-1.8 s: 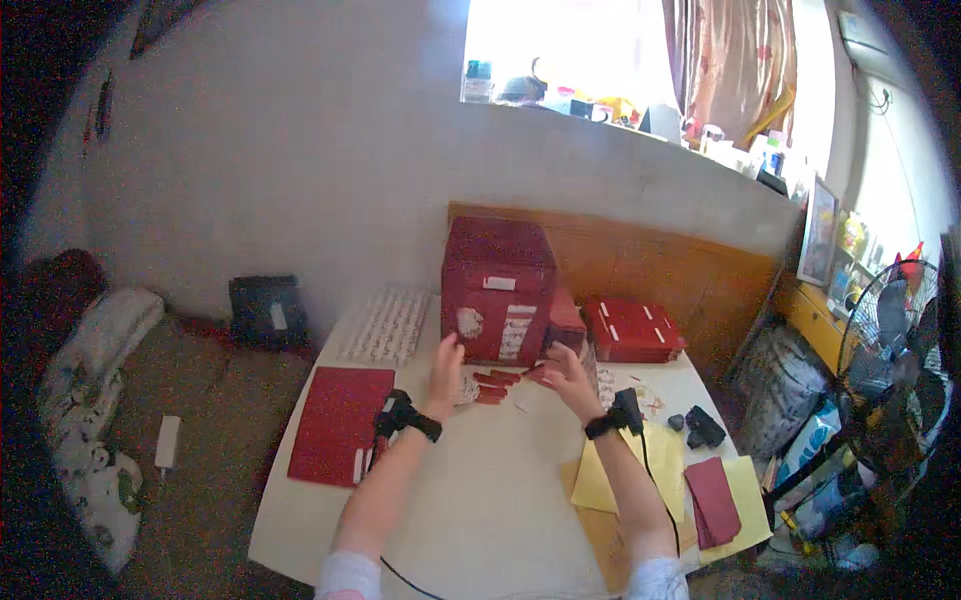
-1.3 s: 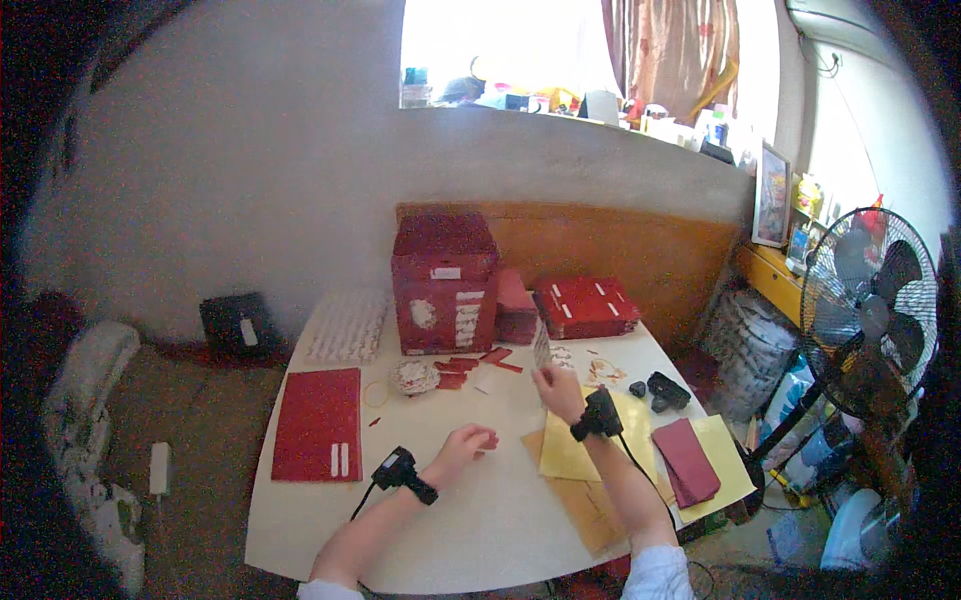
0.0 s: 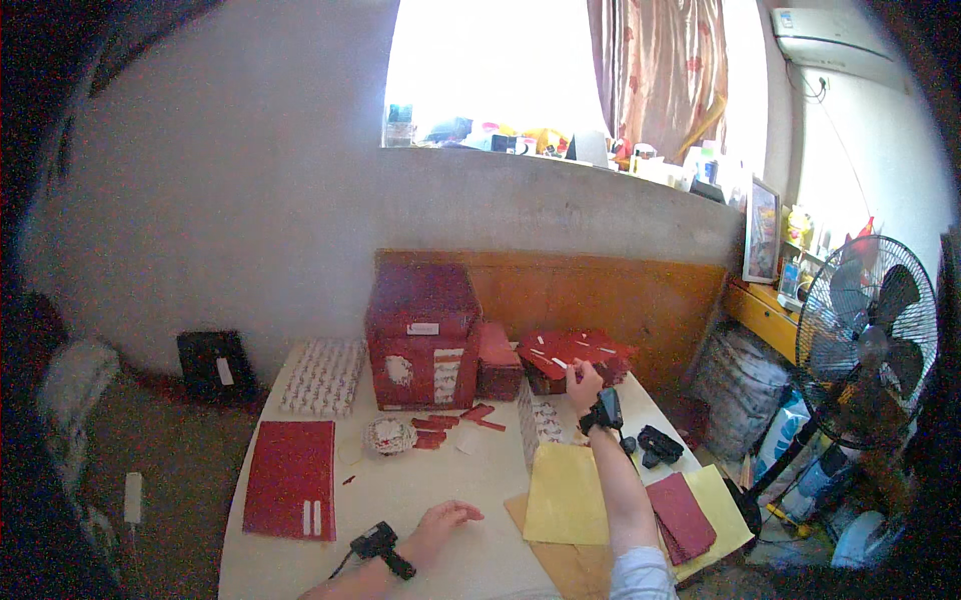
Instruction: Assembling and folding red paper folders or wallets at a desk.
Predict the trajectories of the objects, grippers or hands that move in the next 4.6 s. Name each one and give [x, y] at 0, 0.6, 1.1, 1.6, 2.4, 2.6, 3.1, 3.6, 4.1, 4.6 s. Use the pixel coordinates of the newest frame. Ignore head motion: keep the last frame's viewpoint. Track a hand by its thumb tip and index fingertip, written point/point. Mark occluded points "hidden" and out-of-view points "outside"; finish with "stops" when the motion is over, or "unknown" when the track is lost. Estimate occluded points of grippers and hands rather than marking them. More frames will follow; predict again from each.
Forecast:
red die-cut cardboard folder with white slots: [577, 352] [533, 420] [433, 543] [437, 528] [443, 544] [443, 544] [443, 544] [436, 545] [442, 551] [445, 550]
left hand: [462, 513]/[477, 513] [399, 446]/[439, 456] [370, 503]/[385, 491] [437, 532]/[416, 492] [448, 562]/[423, 501] [445, 554]/[421, 499] [436, 538]/[411, 489] [425, 535]/[411, 511] [447, 576]/[446, 544] [455, 599]/[446, 541]
right hand: [570, 365]/[575, 361] [580, 475]/[584, 470] [495, 589]/[488, 588] [485, 508]/[476, 499] [483, 489]/[476, 477] [484, 484]/[475, 474] [464, 500]/[461, 490] [459, 519]/[460, 495] [482, 527]/[464, 525] [481, 551]/[458, 532]

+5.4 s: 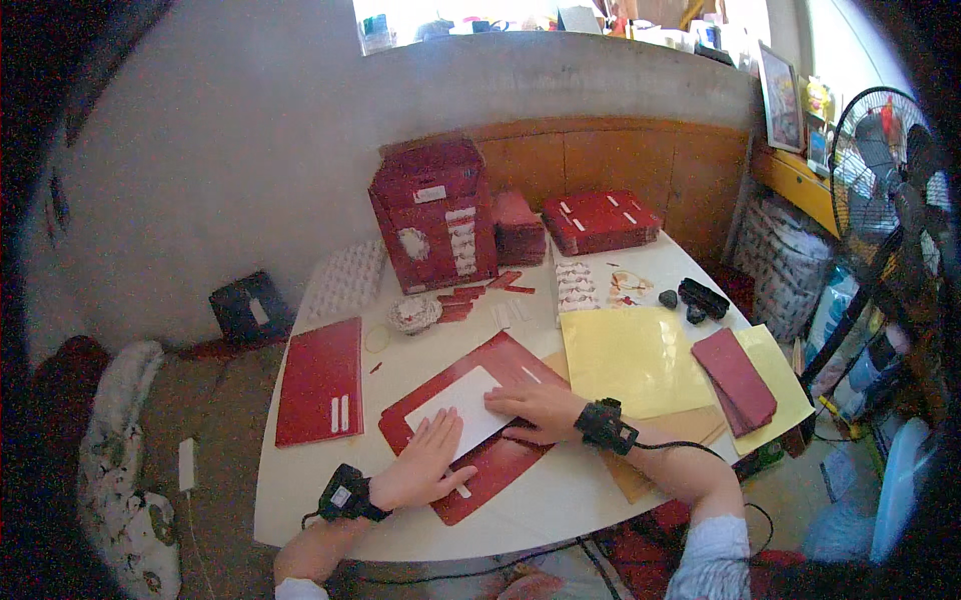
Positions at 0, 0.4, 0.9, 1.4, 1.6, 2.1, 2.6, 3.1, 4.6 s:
red die-cut cardboard folder with white slots: [476, 424] [475, 424] [466, 425] [491, 443] [497, 444] stops
left hand: [473, 472]/[454, 418] [460, 456]/[473, 418] [429, 404]/[428, 394] [474, 420]/[470, 405] [477, 425]/[472, 407] [467, 427]/[467, 410] [471, 443]/[475, 431] [484, 474]/[485, 421] [469, 424]/[461, 407]
right hand: [505, 436]/[490, 406] [506, 433]/[488, 405] [503, 393]/[488, 368] [512, 412]/[503, 392] [516, 411]/[507, 392] [517, 412]/[517, 399] [523, 426]/[499, 418] [523, 446]/[502, 425] [507, 411]/[506, 390]

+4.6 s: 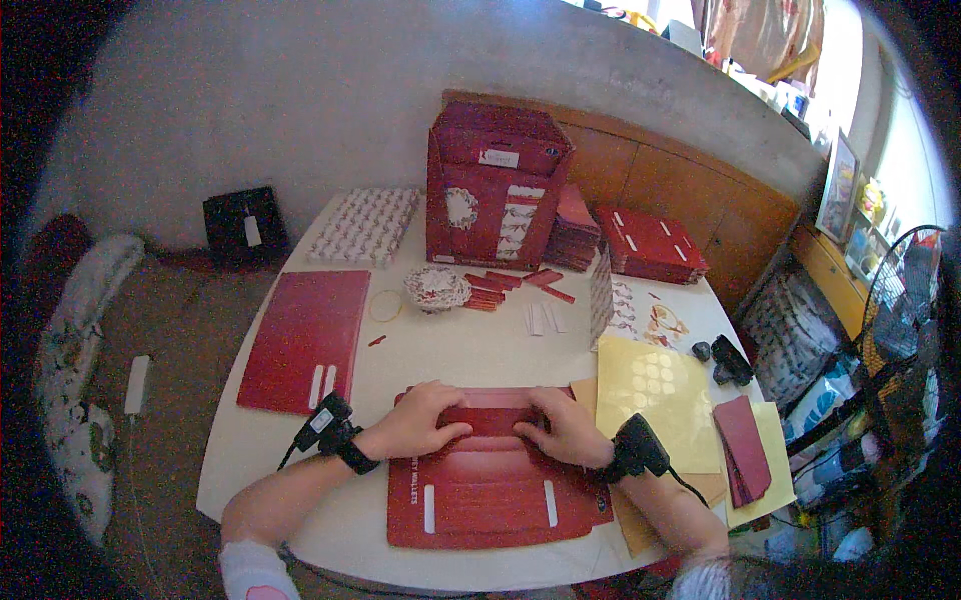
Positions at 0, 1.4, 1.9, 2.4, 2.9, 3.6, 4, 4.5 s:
red die-cut cardboard folder with white slots: [491, 466] [487, 465] [488, 466] [490, 464] [489, 465] [497, 465] [490, 442] [484, 416]
left hand: [467, 430]/[462, 409] [437, 443]/[467, 431] [469, 481]/[490, 425] [468, 484]/[485, 424] [446, 491]/[455, 427] [451, 521]/[474, 482] [446, 510]/[468, 447] [448, 490]/[464, 439]
right hand: [515, 428]/[520, 405] [533, 439]/[524, 432] [516, 460]/[503, 434] [520, 458]/[509, 426] [537, 456]/[527, 430] [529, 459]/[536, 440] [530, 455]/[537, 441] [535, 445]/[526, 433]

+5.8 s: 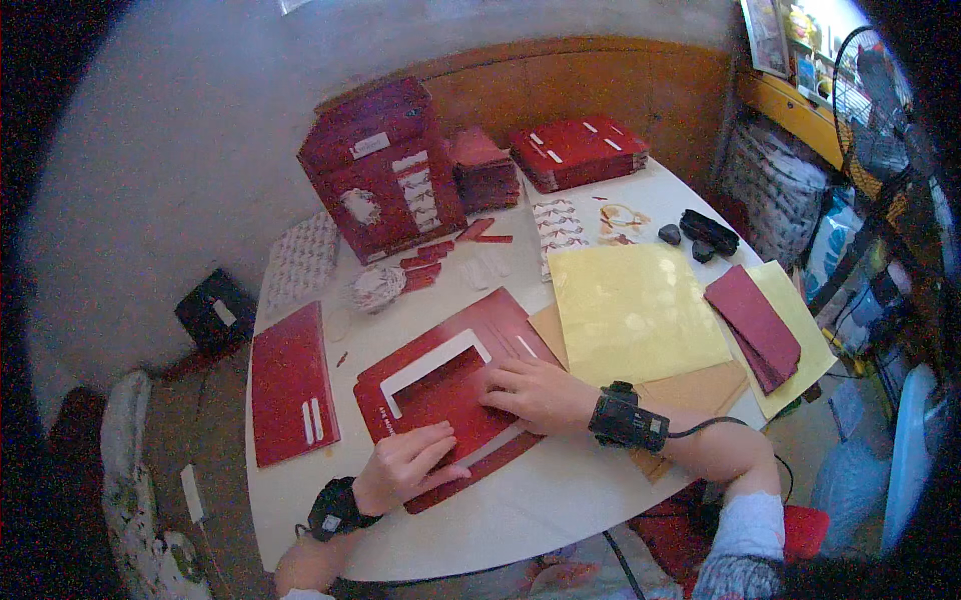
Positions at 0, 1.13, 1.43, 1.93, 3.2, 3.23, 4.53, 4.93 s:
left hand: [459, 462]/[448, 441] [436, 424]/[434, 407] [450, 442]/[459, 418] [434, 449]/[438, 435] [455, 463]/[455, 444] [456, 463]/[454, 444] [452, 419]/[431, 398] [452, 421]/[444, 399]
right hand: [506, 417]/[487, 402] [499, 398]/[489, 382] [507, 414]/[478, 406] [551, 397]/[507, 402] [529, 435]/[500, 418] [528, 437]/[499, 419] [500, 404]/[490, 366] [506, 402]/[489, 371]

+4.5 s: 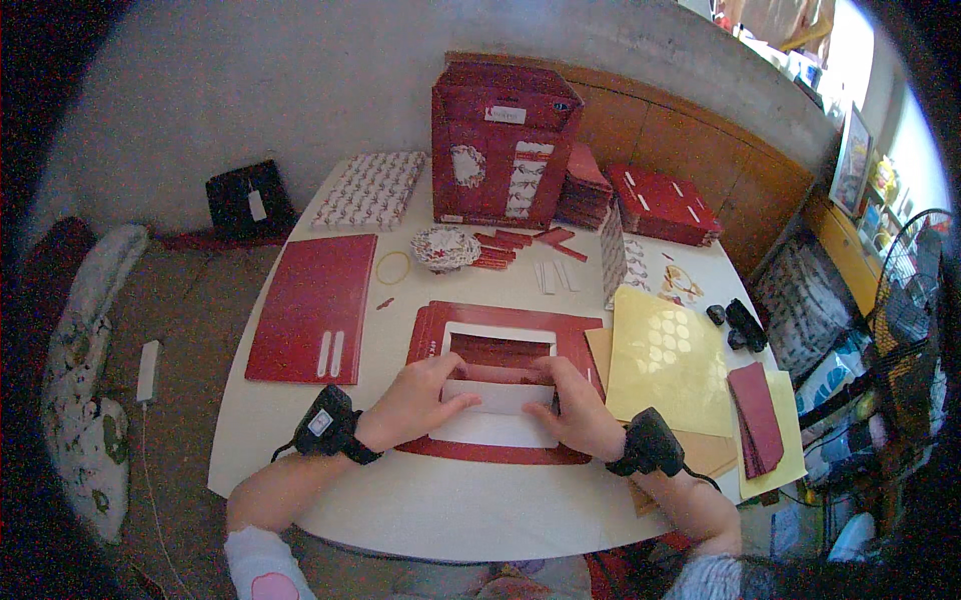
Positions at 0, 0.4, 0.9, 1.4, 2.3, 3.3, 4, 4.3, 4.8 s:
left hand: [478, 403]/[461, 375] [474, 405]/[477, 381] [467, 428]/[488, 409] [446, 424]/[449, 415] [441, 418]/[439, 414] [439, 422]/[442, 413] [441, 418]/[436, 414] [447, 415]/[450, 401] [465, 428]/[469, 417]
right hand: [528, 405]/[533, 366] [532, 405]/[530, 371] [537, 426]/[503, 408] [571, 423]/[539, 414] [573, 426]/[545, 417] [573, 422]/[544, 414] [575, 422]/[543, 413] [569, 420]/[541, 405] [545, 429]/[530, 412]

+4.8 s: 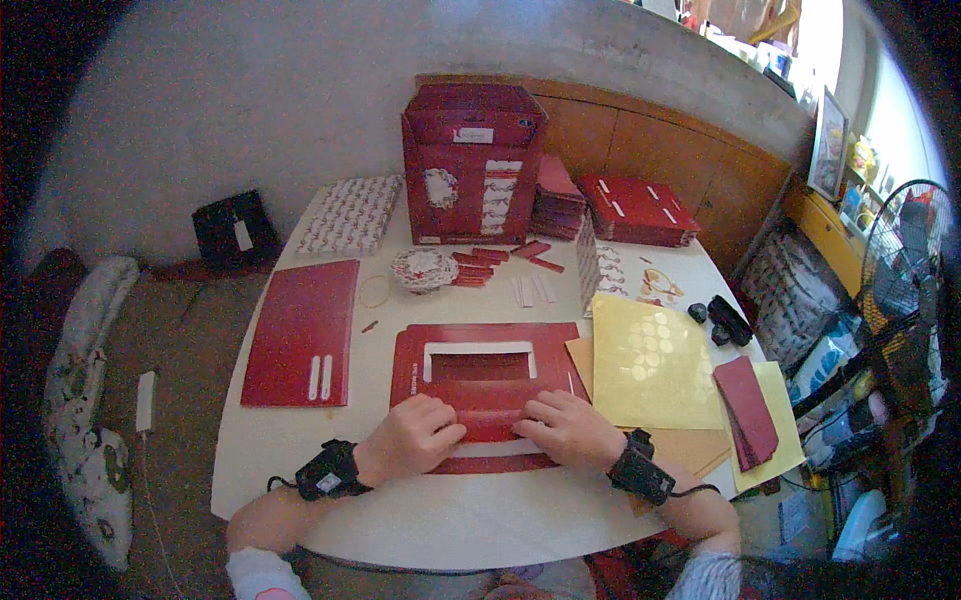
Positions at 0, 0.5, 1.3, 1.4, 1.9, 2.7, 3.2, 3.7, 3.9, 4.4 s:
left hand: [454, 443]/[457, 431] [473, 459]/[473, 446] [474, 437]/[471, 420] [473, 427]/[468, 406] [462, 448]/[480, 430] [468, 461]/[476, 438] [454, 454]/[459, 444] [444, 453]/[444, 448] [441, 452]/[438, 448] [436, 454]/[436, 450]
right hand: [533, 438]/[517, 422] [526, 450]/[511, 431] [523, 433]/[516, 414] [520, 425]/[516, 403] [531, 436]/[507, 421] [537, 453]/[510, 437] [552, 444]/[522, 434] [555, 446]/[530, 434] [559, 445]/[537, 431] [569, 439]/[544, 431]

